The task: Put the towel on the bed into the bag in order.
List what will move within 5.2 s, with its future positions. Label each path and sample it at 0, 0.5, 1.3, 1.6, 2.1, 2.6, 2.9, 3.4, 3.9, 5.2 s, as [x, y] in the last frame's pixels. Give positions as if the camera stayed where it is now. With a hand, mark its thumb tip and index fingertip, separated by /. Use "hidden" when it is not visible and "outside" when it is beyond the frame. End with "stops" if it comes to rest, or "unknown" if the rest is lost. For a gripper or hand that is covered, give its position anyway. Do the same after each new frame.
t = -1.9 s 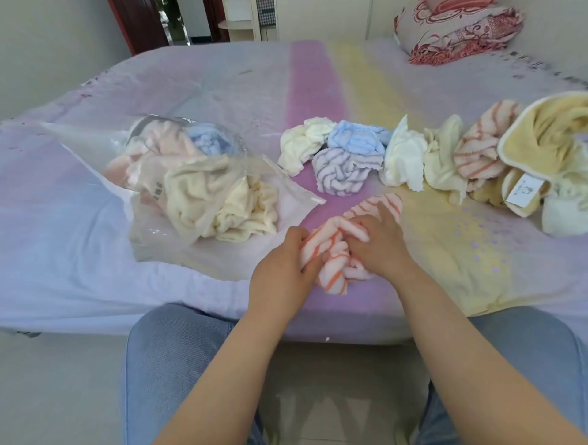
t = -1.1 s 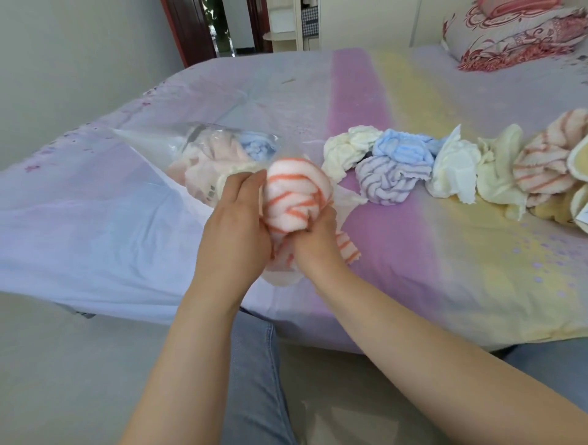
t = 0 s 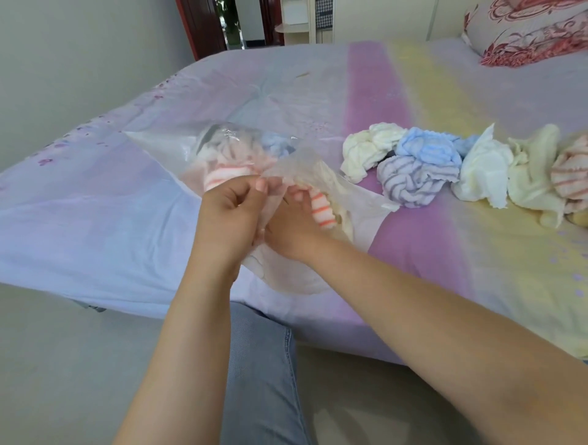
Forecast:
clear plastic zip bag: [265, 188] [267, 182] [278, 180] [282, 182] [282, 181] [275, 176] [276, 177] [280, 177] [280, 176] [296, 178]
white towel with orange stripes: [276, 188] [287, 194] [262, 173] stops
purple striped towel: [413, 181] [413, 181] [419, 187] [427, 244] [397, 238] [356, 195] [366, 191] [331, 166] [347, 172] [359, 167]
blue striped towel: [430, 147] [430, 147] [430, 147] [430, 147] [430, 147] [430, 147] [430, 147] [430, 147] [430, 147] [436, 168]
left hand: [260, 181]/[280, 183] [253, 162]/[274, 165] [300, 174]/[320, 177] [312, 178]/[327, 177] [306, 163]/[321, 168] [325, 168]/[331, 169] [327, 175]/[336, 175] [303, 171]/[320, 167] [308, 173]/[324, 163] [332, 168]/[346, 165]
right hand: [254, 221]/[250, 205] [286, 222]/[281, 233] [405, 218]/[423, 225] [420, 268]/[411, 256] [393, 232]/[394, 225] [346, 180]/[337, 181] [341, 214]/[352, 194] [313, 195]/[312, 179] [312, 202]/[310, 178] [417, 205]/[415, 200]

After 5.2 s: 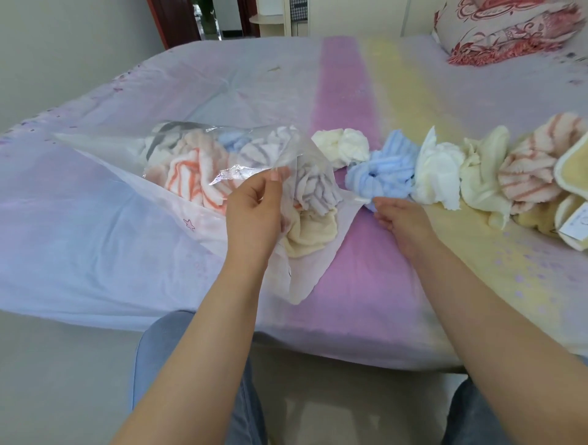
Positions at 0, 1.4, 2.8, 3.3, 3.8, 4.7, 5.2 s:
clear plastic zip bag: [234, 184] [225, 181] [221, 194] [219, 189] [223, 188] [225, 187] [219, 185]
blue striped towel: [386, 172] [304, 227] [268, 230] [233, 218] [205, 204] stops
small cream cloth: [352, 147] [352, 147] [352, 147] [352, 147] [352, 147] [386, 210] [350, 234]
left hand: [271, 173]/[288, 170] [262, 182]/[271, 186] [236, 192]/[253, 191] [237, 192]/[256, 191] [256, 192]/[273, 193] [258, 187]/[275, 186] [260, 188]/[273, 190]
right hand: [372, 207]/[370, 202] [302, 217]/[311, 202] [256, 262]/[244, 268] [249, 258]/[241, 266] [370, 242]/[354, 227] [401, 222]/[415, 218] [262, 240]/[250, 242]

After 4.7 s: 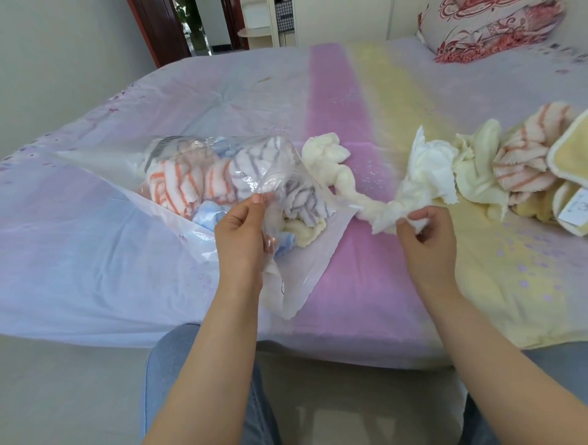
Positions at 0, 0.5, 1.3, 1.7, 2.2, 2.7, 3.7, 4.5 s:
clear plastic zip bag: [225, 197] [219, 196] [227, 210] [224, 210] [226, 200] [228, 192] [232, 194] [228, 191]
small cream cloth: [384, 209] [350, 235] [325, 255] [274, 254] [258, 234] [229, 217] stops
small cream cloth: [323, 154] [323, 154] [323, 154] [323, 154] [323, 154] [323, 154] [324, 150] [336, 150]
left hand: [257, 195]/[274, 193] [260, 196]/[272, 197] [267, 210]/[279, 208] [245, 215]/[262, 213] [219, 204]/[242, 202] [266, 198]/[285, 203] [270, 204]/[285, 211] [269, 200]/[286, 211]
right hand: [400, 220]/[413, 215] [264, 247]/[252, 250] [359, 242]/[361, 244] [269, 290]/[262, 295] [247, 253]/[244, 268] [378, 175]/[367, 168] [320, 181]/[321, 177] [353, 164]/[344, 160]

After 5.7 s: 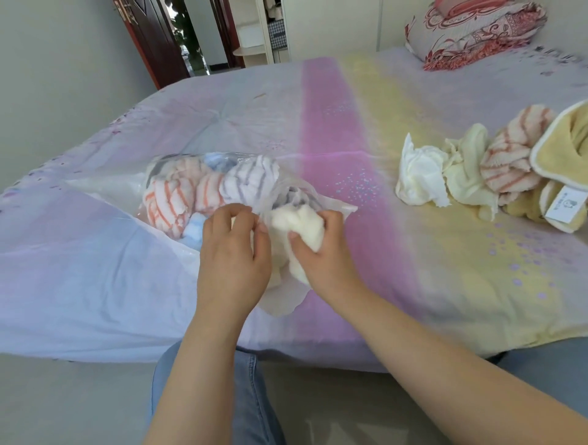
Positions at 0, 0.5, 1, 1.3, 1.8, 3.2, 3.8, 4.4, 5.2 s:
clear plastic zip bag: [221, 206] [213, 208] [210, 211] [224, 213] [253, 210] [247, 221] [238, 222] [239, 216] [247, 220]
small cream cloth: [300, 229] [222, 204] [220, 211] [193, 197] [193, 197] hidden hidden hidden hidden
white cloth: [422, 174] [422, 174] [422, 174] [422, 174] [423, 167] [278, 251] [242, 234] [227, 233] [245, 211]
left hand: [258, 228]/[261, 230] [193, 201]/[199, 221] [189, 200]/[191, 216] [219, 199]/[218, 218] [291, 176]/[291, 197] [227, 204]/[229, 217] [223, 208]/[229, 219] [210, 205]/[216, 216] [317, 208]/[317, 224]
right hand: [288, 233]/[309, 218] [222, 251]/[216, 222] [202, 241]/[191, 218] [284, 251]/[261, 251] [399, 205]/[398, 189] [287, 259]/[279, 237] [253, 245]/[233, 225] [231, 236]/[227, 237] [435, 216]/[429, 201]

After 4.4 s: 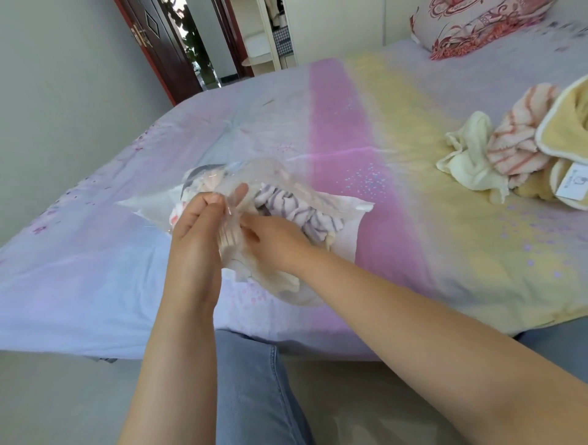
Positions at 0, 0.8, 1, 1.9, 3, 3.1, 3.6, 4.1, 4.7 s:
clear plastic zip bag: [248, 211] [257, 215] [267, 207] [250, 210] [259, 213] [258, 211] [258, 224] [235, 237] [224, 233]
white cloth: [241, 229] [256, 208] stops
yellow towel with white trim and tag: [564, 142] [564, 142] outside [459, 228] [344, 258] [346, 260] [326, 276] [269, 291] [244, 280]
left hand: [223, 202]/[227, 212] [320, 200]/[321, 214] [334, 184]/[340, 196] [323, 185]/[327, 205] [312, 209]/[315, 229] [321, 217]/[323, 230] [312, 287]/[296, 305] [225, 300]/[228, 330] [260, 291]/[270, 311]
right hand: [245, 232]/[241, 233] [440, 202]/[433, 188] [514, 155]/[511, 146] [433, 223]/[457, 195] [341, 249]/[343, 233] [354, 246]/[358, 230] [359, 249]/[333, 257] [279, 259]/[286, 262] [268, 252]/[271, 237]

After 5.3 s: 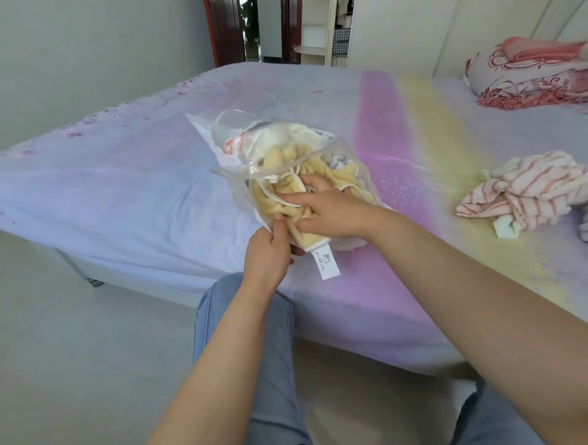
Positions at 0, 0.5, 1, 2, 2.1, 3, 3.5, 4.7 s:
clear plastic zip bag: [285, 170] [268, 137] [263, 150] [336, 171] [336, 171] [336, 171] [336, 171] [332, 176]
yellow towel with white trim and tag: [303, 188] [269, 153] [263, 167] [364, 183] stops
pink towel with orange stripes: [528, 188] [528, 188] [528, 188] [528, 188] [528, 188] [547, 217] [484, 256] [397, 227]
left hand: [278, 216]/[300, 237] [266, 176]/[290, 192] [272, 180]/[291, 184] [441, 224]/[434, 230] [465, 218]/[453, 225] [466, 258]/[478, 210] [449, 257]/[448, 236] [350, 263]/[364, 259]
right hand: [295, 217]/[276, 192] [266, 178]/[257, 153] [260, 192]/[259, 189] [443, 255]/[420, 242] [473, 237]/[460, 219] [482, 230]/[475, 214] [486, 282]/[491, 257] [394, 248]/[389, 226]

